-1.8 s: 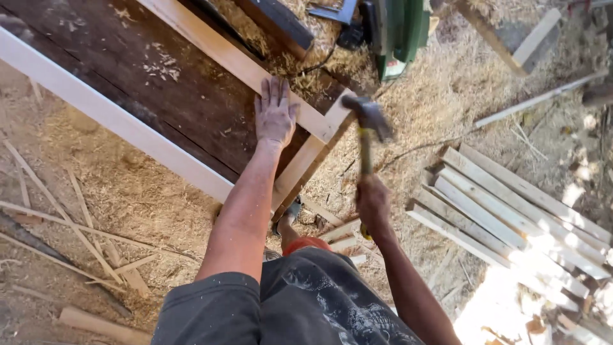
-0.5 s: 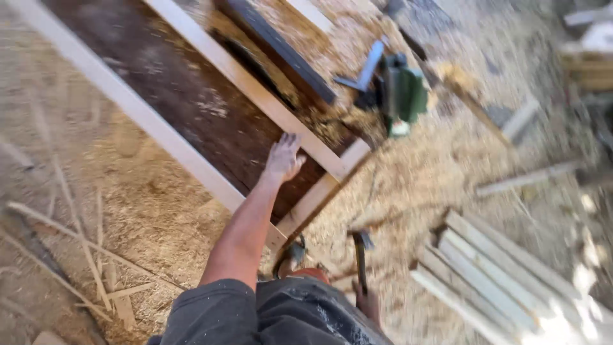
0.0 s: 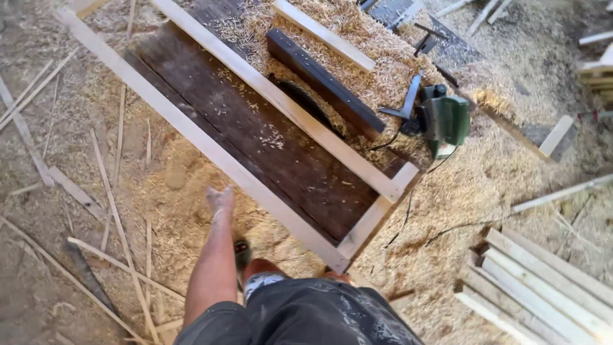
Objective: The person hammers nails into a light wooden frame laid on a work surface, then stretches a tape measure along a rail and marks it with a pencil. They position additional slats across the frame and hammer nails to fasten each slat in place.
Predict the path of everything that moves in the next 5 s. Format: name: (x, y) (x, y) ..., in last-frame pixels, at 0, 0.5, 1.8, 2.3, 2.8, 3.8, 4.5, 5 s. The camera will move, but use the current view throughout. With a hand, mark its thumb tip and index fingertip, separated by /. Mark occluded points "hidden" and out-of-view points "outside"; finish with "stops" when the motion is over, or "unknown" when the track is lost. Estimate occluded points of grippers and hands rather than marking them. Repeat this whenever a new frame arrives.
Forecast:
black tape measure: (411, 127) (411, 127) (411, 127) (417, 143) (437, 169) (201, 163) (193, 190) (144, 132)
left hand: (235, 181)/(209, 180) (240, 192)/(236, 191) unknown

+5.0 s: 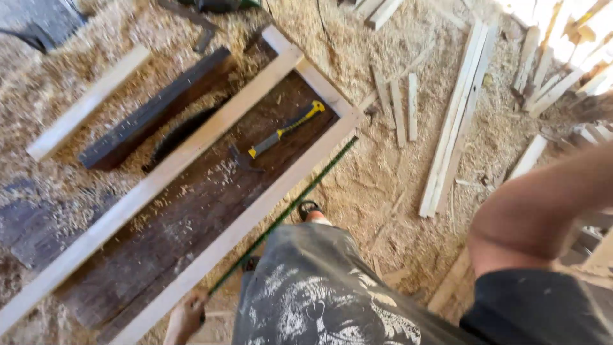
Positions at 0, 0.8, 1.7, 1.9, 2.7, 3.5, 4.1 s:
black tape measure: (196, 309) (204, 257) (182, 264) (180, 264) (180, 260) (180, 259) (205, 250)
pencil: hidden hidden (279, 194) (270, 198) (266, 196) (274, 191) (334, 205)
left hand: (205, 301)/(205, 299) (214, 248)/(208, 249) (195, 254)/(189, 258) (196, 254)/(191, 257) (197, 250)/(191, 253) (197, 249)/(192, 252) (216, 231)/(213, 230)
right hand: (482, 69)/(489, 58) (481, 59)/(482, 49) (266, 199)/(263, 199) (257, 202)/(257, 200) (254, 201)/(254, 200) (262, 198)/(264, 199) (320, 204)/(320, 206)

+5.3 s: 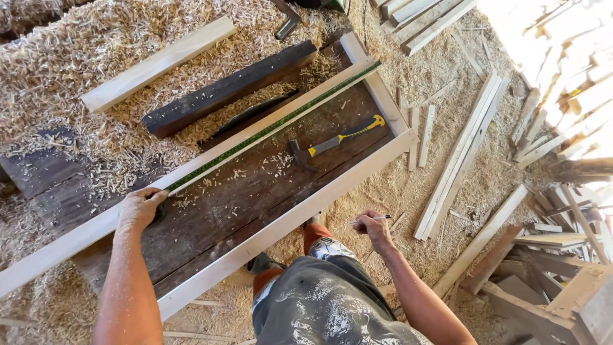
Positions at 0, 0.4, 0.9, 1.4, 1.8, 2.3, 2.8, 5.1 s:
black tape measure: (152, 203) (154, 196) (136, 195) (121, 183) (120, 181) (117, 181) (118, 183) (221, 342)
pencil: (372, 218) (370, 211) (274, 156) (250, 153) (241, 155) (243, 155) (247, 155) hidden
left hand: (167, 193)/(163, 192) (172, 186)/(165, 186) (188, 188)/(182, 187) (189, 182)/(183, 183) (190, 181)/(185, 181) (190, 180)/(184, 180) (189, 179)/(184, 178) (244, 274)/(245, 268)
right hand: (360, 216)/(359, 219) (355, 210)/(351, 209) (260, 161)/(260, 161) (233, 158)/(236, 158) (226, 159)/(227, 160) (227, 159)/(229, 159) (231, 157)/(234, 159) unknown

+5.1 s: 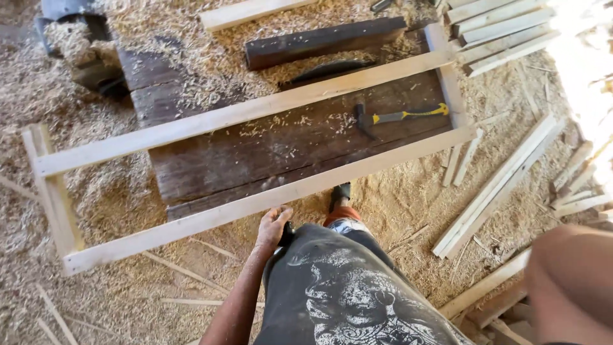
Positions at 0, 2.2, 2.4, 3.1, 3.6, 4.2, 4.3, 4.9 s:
light wooden frame: (263, 153) (263, 153) (263, 153) (282, 154) (292, 150) (289, 166) (286, 178) (299, 176)
black tape measure: (285, 233) (226, 68) stops
short light wooden slat: (257, 8) (262, 17) (246, 39) (327, 177) (317, 169) (299, 165) (296, 162) (290, 145)
left hand: (290, 212)/(289, 211) (220, 70)/(212, 63) (221, 95)/(223, 99) (294, 218)/(273, 189) (272, 203)/(272, 190) (268, 237)/(265, 210) (267, 246)/(265, 220) (279, 247)/(276, 221)

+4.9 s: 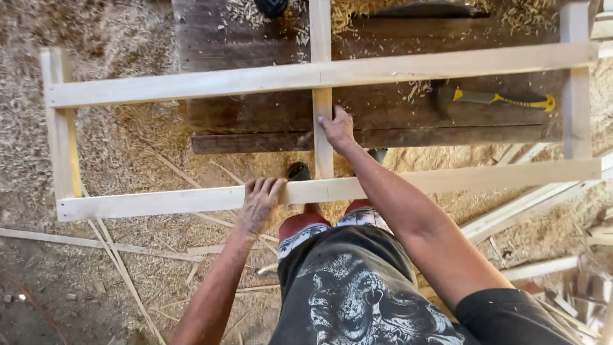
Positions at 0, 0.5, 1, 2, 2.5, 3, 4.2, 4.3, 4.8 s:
yellow and black claw hammer: (493, 98) (493, 98) (512, 119) (418, 40) (399, 26) (409, 33) (404, 28) (404, 31) (404, 35)
light wooden frame: (321, 132) (315, 127) (311, 138) (314, 144) (312, 142) (314, 141) stops
short light wooden slat: (322, 94) (320, 99) (320, 99) (318, 82) (315, 78) (319, 84) (323, 88) stops
left hand: (278, 205)/(283, 179) (276, 196)/(282, 172) (262, 203)/(272, 178) (328, 112)/(305, 107) (327, 116)/(306, 105) (329, 121)/(307, 108) (333, 121)/(312, 109) stops
right hand: (319, 115)/(328, 112) (429, 128)/(435, 117) (460, 127)/(456, 121) (399, 112)/(387, 73) (406, 115)/(390, 79) (411, 118)/(396, 86) (416, 116)/(398, 79) (418, 118)/(400, 81) (414, 119)/(398, 85)

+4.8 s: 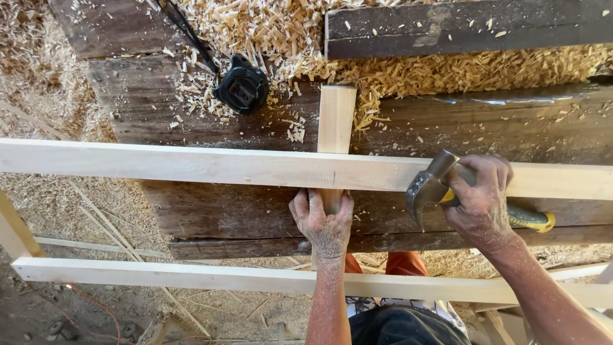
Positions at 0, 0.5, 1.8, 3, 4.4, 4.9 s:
yellow and black claw hammer: (479, 205) (479, 204) (489, 196) (483, 139) (487, 161) (470, 173)
light wooden frame: (326, 227) (325, 227) (339, 209) (341, 165) (334, 191) (355, 229)
left hand: (343, 196)/(318, 182) (343, 195)/(319, 184) (305, 231)/(273, 218) (339, 229)/(328, 216) (334, 248)/(330, 236) (359, 114)/(353, 102)
right hand: (452, 196)/(439, 161) (455, 197)/(441, 167) (459, 177)/(456, 155) (441, 117)/(456, 80) (453, 140)/(451, 108) (428, 161)/(418, 136)

